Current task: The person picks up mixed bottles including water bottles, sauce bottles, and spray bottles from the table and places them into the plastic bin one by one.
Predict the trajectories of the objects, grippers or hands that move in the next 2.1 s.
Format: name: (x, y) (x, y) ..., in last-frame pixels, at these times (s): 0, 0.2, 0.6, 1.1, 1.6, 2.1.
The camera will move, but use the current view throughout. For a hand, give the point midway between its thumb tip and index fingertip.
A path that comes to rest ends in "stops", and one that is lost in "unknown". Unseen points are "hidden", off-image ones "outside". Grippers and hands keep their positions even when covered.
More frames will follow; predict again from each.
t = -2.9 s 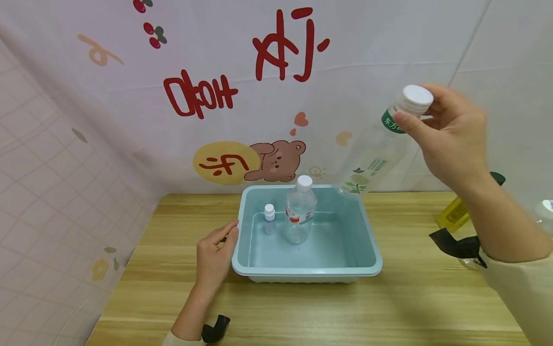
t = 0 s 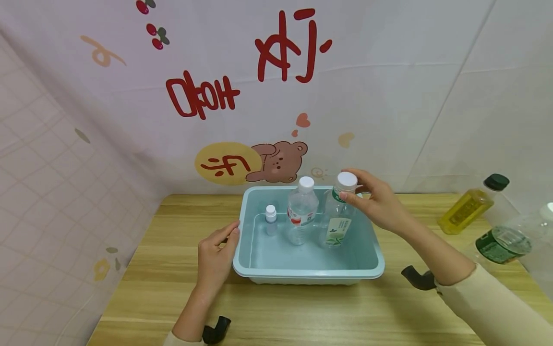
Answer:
right hand: (343, 185) (342, 185) (345, 182) (367, 172) (404, 170) (453, 170)

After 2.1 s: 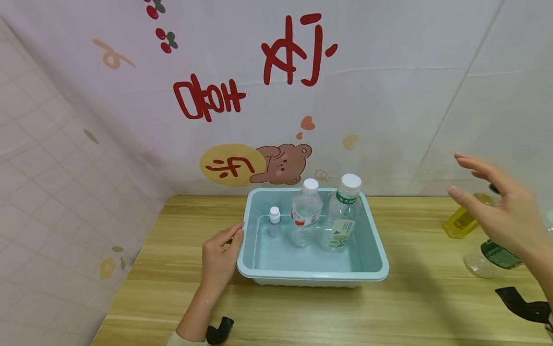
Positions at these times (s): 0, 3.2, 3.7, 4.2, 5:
clear water bottle with dark green label: (499, 254) hidden hidden (496, 230) (469, 214)

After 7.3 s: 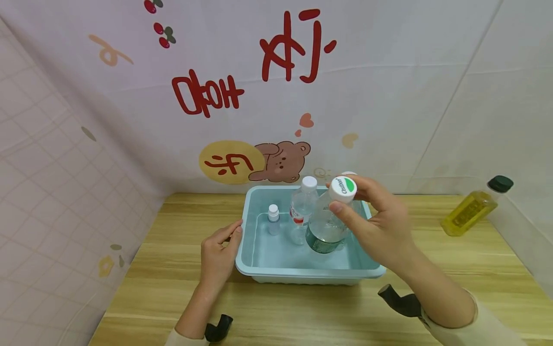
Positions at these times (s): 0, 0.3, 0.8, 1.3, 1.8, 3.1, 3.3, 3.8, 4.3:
clear water bottle with dark green label: (329, 222) (314, 226) (302, 234) (293, 239) (288, 240) stops
right hand: (336, 194) (317, 200) (299, 213) (288, 217) (281, 220) (283, 217) (288, 213) (321, 201) (371, 188)

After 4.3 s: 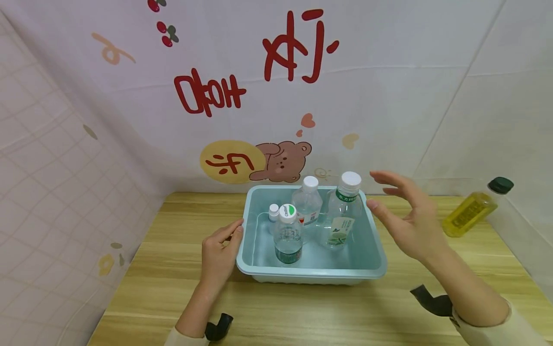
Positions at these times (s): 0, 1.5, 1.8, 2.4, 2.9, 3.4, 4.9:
right hand: (373, 188) (476, 174) (490, 174) (504, 179) (502, 188) (500, 190) (502, 182)

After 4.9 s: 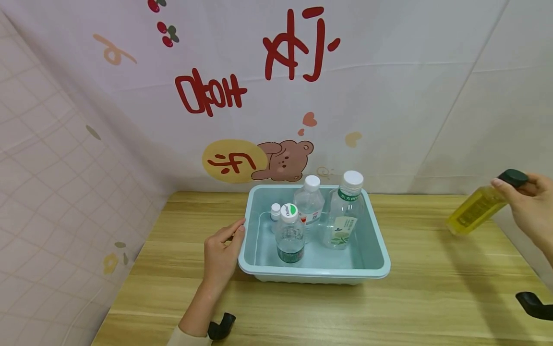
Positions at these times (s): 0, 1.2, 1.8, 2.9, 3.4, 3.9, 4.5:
yellow oil bottle with dark cap: (481, 206) (467, 202) (454, 200) (426, 199) (400, 206) (372, 219) (350, 233)
right hand: (508, 180) (493, 169) (479, 168) (453, 159) (421, 169) (385, 190) (357, 208)

